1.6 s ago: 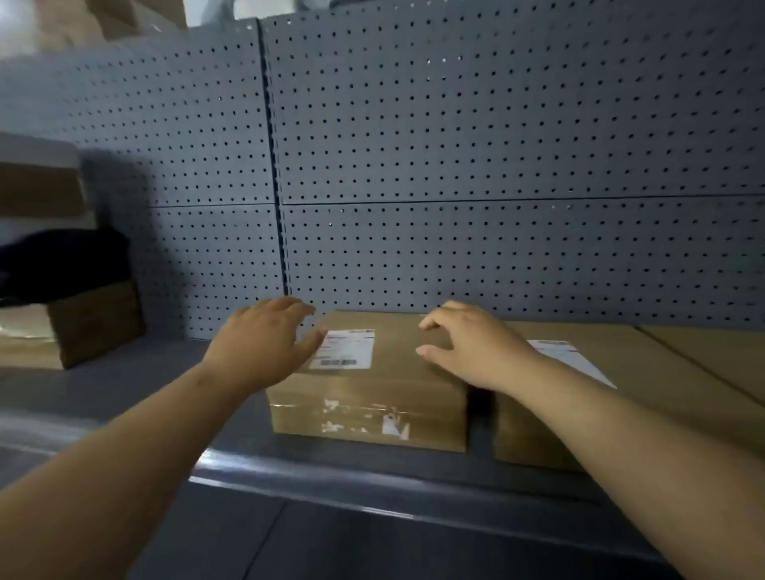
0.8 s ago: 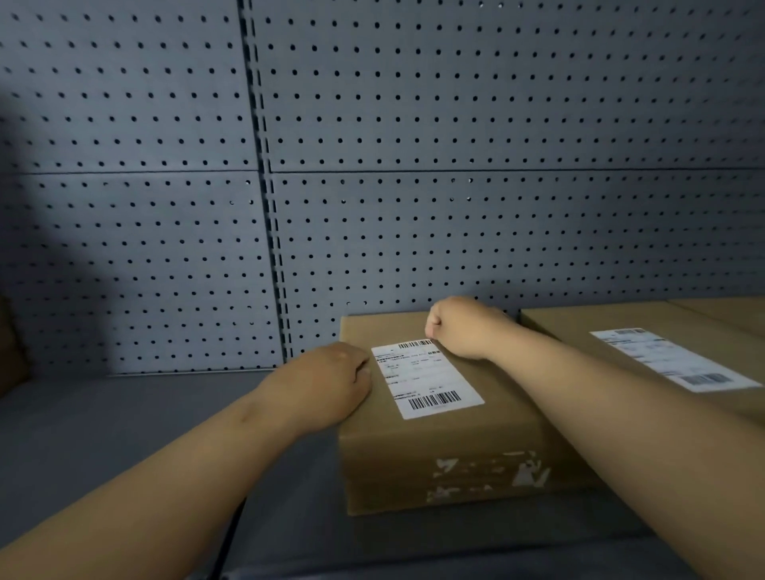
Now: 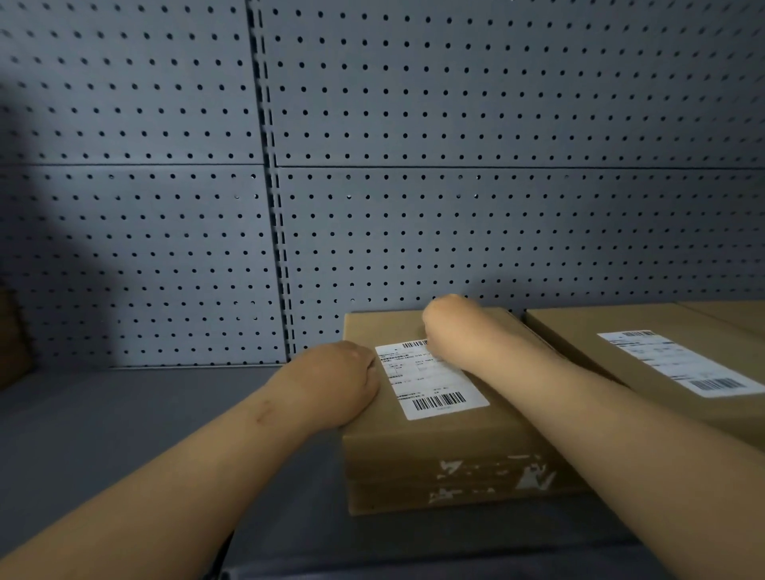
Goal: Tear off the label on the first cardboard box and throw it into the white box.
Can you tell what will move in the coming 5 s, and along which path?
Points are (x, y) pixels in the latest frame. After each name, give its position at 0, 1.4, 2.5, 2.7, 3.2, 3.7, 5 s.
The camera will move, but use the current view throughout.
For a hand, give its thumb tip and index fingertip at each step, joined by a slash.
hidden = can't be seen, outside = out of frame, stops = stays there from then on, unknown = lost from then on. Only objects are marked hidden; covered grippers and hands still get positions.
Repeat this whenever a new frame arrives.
white shipping label: (430, 379) (430, 384) (432, 375) (432, 375) (432, 380) (457, 267) (397, 312)
left hand: (377, 355)/(367, 373) (376, 356)/(368, 360) (386, 269)/(386, 273) (376, 270)/(385, 299) (371, 334)/(354, 353) (382, 366)/(356, 384) (391, 274)/(346, 307)
right hand: (449, 333)/(443, 341) (368, 350)/(368, 343) (389, 245)/(368, 271) (385, 251)/(360, 276) (386, 343)/(365, 338) (455, 252)/(455, 253) (427, 265)/(420, 251)

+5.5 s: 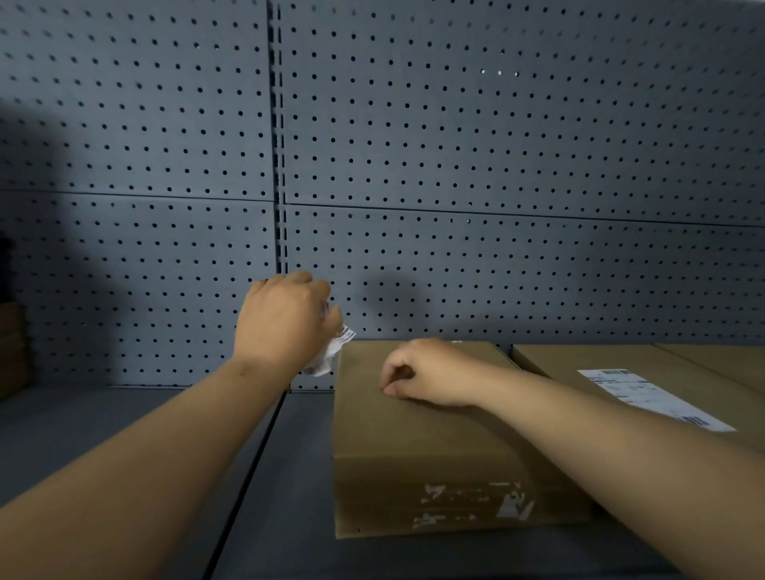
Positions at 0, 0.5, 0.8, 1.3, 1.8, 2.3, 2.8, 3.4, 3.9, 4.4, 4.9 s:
white shipping label: (329, 348) hidden hidden hidden hidden hidden hidden hidden hidden hidden (407, 316)
left hand: (325, 303)/(310, 316) (321, 309)/(317, 315) (325, 311)/(324, 313) (324, 316)/(327, 308) (328, 324)/(329, 314) (330, 323)/(334, 311) (334, 327)/(340, 307) (328, 324)/(326, 301) (314, 334)/(309, 326) (315, 337)/(309, 330) (394, 311)/(385, 301)
right hand: (383, 386)/(379, 386) (404, 368)/(400, 372) (374, 383)/(372, 386) (382, 391)/(382, 400) (346, 402)/(343, 407) (390, 383)/(390, 391) (403, 404)/(403, 411) (401, 389)/(401, 394) (351, 404)/(346, 409) (345, 405)/(340, 409) (494, 333)/(493, 336)

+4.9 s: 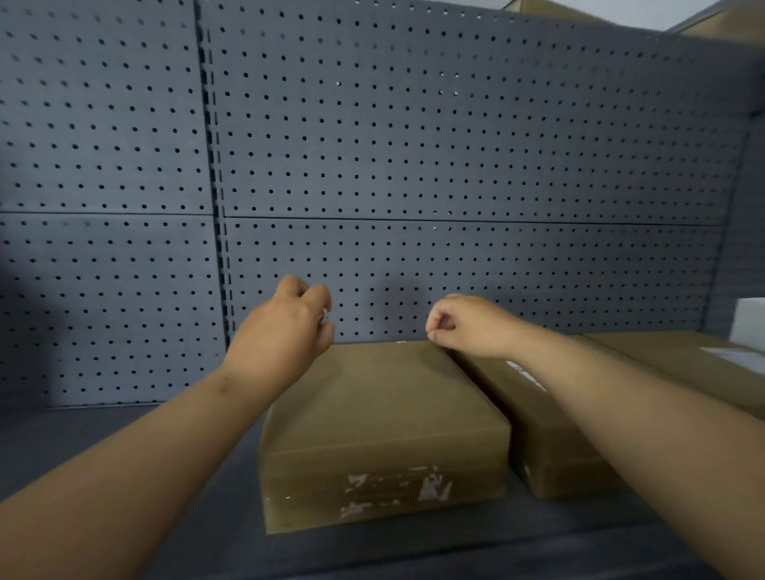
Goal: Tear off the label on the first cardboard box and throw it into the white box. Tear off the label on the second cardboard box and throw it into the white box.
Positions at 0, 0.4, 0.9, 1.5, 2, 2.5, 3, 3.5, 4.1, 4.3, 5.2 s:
white shipping label: (325, 318) (456, 316) (612, 314) outside outside outside outside outside hidden hidden hidden
left hand: (326, 315)/(319, 305) (495, 292)/(484, 283) (678, 315)/(662, 306) outside outside outside outside outside outside outside (529, 338)/(505, 346)
right hand: (425, 331)/(425, 334) (562, 304)/(561, 308) (730, 321)/(717, 320) outside outside outside outside outside outside outside (577, 341)/(577, 350)

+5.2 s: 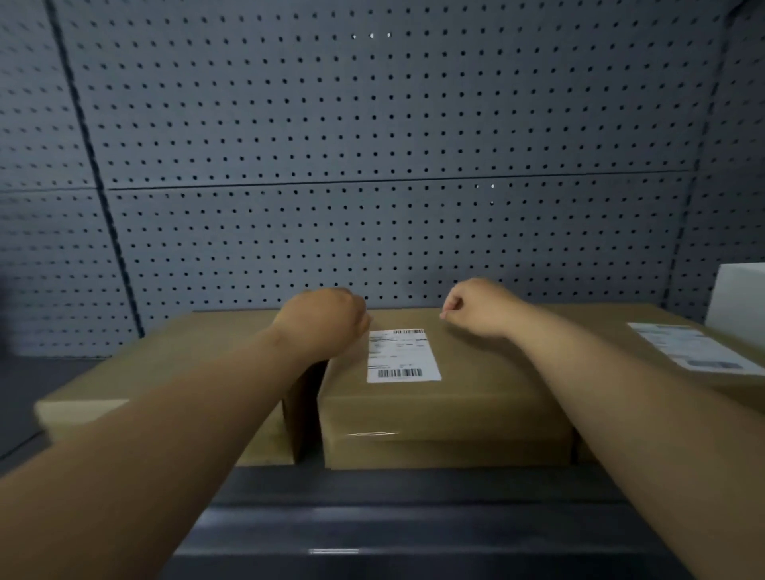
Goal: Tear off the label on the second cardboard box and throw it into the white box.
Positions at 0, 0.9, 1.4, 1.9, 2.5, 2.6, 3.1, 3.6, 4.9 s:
white shipping label: (402, 355) (402, 355) (402, 355) (400, 357) (398, 359) (397, 354) (397, 358) (411, 302) (298, 287)
left hand: (367, 306)/(353, 315) (361, 338)/(351, 361) (361, 337)/(350, 358) (360, 336)/(348, 356) (359, 336)/(353, 353) (358, 336)/(349, 357) (363, 346)/(360, 356) (362, 347)/(363, 349) (309, 291)/(303, 285)
right hand: (439, 311)/(450, 321) (437, 324)/(431, 341) (426, 324)/(426, 338) (422, 325)/(428, 335) (386, 326)/(394, 335) (395, 319)/(400, 329) (361, 326)/(376, 331) (408, 239)/(421, 253) (390, 343)/(391, 345)

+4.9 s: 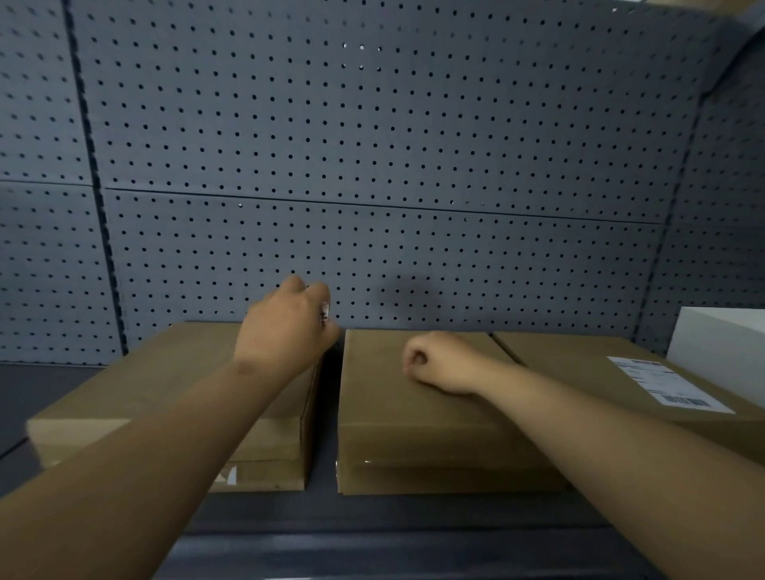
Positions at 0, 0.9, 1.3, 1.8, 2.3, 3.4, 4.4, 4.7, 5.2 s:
white shipping label: (325, 312) hidden hidden hidden hidden (344, 316) (754, 328) outside outside
left hand: (327, 313)/(320, 306) (322, 322)/(329, 319) (328, 322)/(332, 320) (330, 330)/(339, 320) (343, 334)/(357, 303) (340, 314)/(339, 302) outside outside outside
right hand: (400, 367)/(399, 369) (409, 341)/(406, 348) (410, 342)/(412, 352) (378, 380)/(374, 386) (408, 387)/(409, 395) (376, 404)/(375, 412) outside outside outside

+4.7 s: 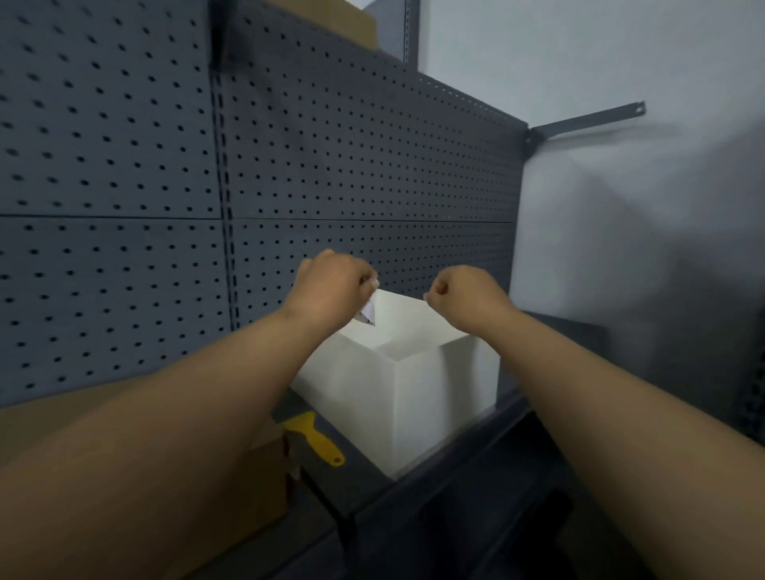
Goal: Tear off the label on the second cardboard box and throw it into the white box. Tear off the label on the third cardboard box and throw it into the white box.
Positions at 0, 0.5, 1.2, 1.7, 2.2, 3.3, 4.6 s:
white shipping label: (366, 311) (399, 321) (384, 347) hidden hidden hidden hidden
left hand: (370, 273)/(370, 293) (409, 303)/(398, 301) (394, 315)/(396, 313) (366, 289)/(354, 304) (190, 307)/(162, 336) (80, 436)/(95, 429) (90, 446)/(92, 440)
right hand: (434, 291)/(440, 303) (439, 297)/(442, 311) (433, 299)/(438, 309) (412, 288)/(412, 299) (239, 311)/(255, 321) (220, 383)/(230, 390) (225, 385)/(223, 393)

